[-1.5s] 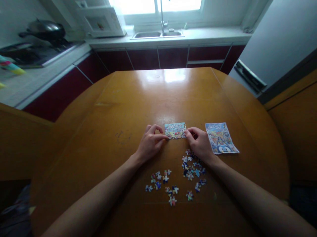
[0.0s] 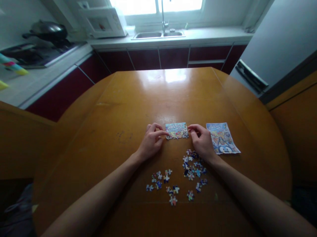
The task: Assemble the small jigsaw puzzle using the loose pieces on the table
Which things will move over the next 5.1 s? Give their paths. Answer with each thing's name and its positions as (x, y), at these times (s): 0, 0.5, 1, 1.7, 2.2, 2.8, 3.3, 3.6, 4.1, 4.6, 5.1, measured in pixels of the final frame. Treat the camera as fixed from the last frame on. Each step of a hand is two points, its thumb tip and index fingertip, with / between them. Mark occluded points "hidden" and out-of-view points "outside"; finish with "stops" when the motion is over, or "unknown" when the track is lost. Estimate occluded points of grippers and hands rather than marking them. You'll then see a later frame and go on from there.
left hand: (161, 137)/(170, 137) (160, 137)/(167, 137) (161, 137)/(168, 136) (162, 137)/(170, 137) (166, 135)/(169, 135) (166, 137)/(169, 135) (169, 139)/(171, 138) (168, 138)/(170, 137) (167, 137)/(168, 136) stops
right hand: (191, 130)/(187, 130) (190, 133)/(185, 135) (191, 133)/(184, 135) (190, 134)/(184, 134) (186, 137)/(179, 134) (194, 134)/(187, 133) (191, 135)/(184, 134) stops

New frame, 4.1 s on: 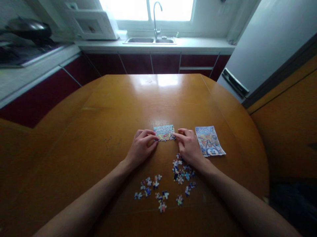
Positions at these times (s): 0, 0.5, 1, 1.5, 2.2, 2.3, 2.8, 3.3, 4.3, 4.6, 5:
small pale jigsaw piece: (158, 178) (158, 178) (158, 178) (158, 178) (158, 178) (158, 178) (158, 178) (158, 178) (160, 177) (164, 170) (164, 169)
left hand: (157, 142)/(159, 141) (156, 141)/(158, 140) (156, 140)/(158, 140) (153, 137)/(156, 136) stops
right hand: (180, 140)/(172, 135) (179, 138)/(173, 138) (180, 139)/(173, 138) (183, 136)/(177, 137) (187, 140)/(187, 146) (187, 140)/(187, 146) (188, 140)/(186, 146) (189, 142)/(186, 147) (161, 175)/(163, 177) (170, 160)/(165, 164) (163, 175)/(168, 172)

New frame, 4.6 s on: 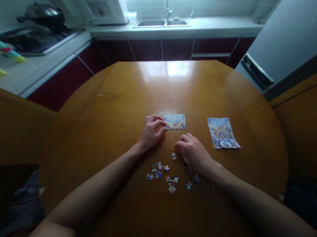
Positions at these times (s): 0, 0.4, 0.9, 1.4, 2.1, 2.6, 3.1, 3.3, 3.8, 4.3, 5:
small pale jigsaw piece: (174, 156) (174, 155) (172, 157) (172, 157) (172, 157) (185, 129) stops
right hand: (180, 147)/(175, 151) (173, 160)/(178, 158) (176, 158)/(178, 158) (177, 159)/(178, 159) (176, 155)/(178, 157) (188, 130)/(188, 131) (187, 129)/(186, 131) (187, 130)/(186, 131) (188, 130)/(185, 132) (189, 131)/(183, 132) (188, 131)/(182, 132)

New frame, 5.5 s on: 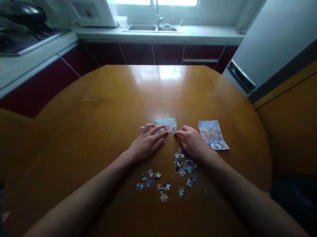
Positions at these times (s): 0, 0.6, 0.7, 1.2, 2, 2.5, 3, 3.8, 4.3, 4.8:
right hand: (180, 136)/(174, 136) (180, 134)/(174, 135) (181, 133)/(174, 133) (180, 135)/(175, 137) (179, 136)/(174, 137) (187, 136)/(182, 137) (183, 140)/(178, 141) stops

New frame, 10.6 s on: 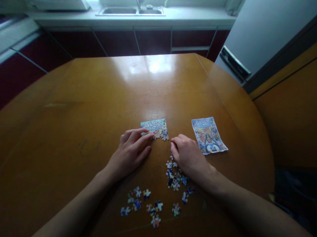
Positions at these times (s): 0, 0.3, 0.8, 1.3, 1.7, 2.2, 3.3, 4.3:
left hand: (148, 146)/(154, 135) (148, 146)/(153, 135) (148, 146)/(154, 136) (148, 146)/(154, 135) (148, 146)/(154, 136) (148, 146)/(154, 136) (136, 138)/(140, 134) (138, 138)/(142, 134)
right hand: (173, 144)/(171, 148) (173, 144)/(171, 147) (173, 144)/(171, 147) (174, 143)/(170, 144) (172, 145)/(167, 141) (169, 146)/(166, 141) (173, 144)/(169, 141) (180, 140)/(175, 144)

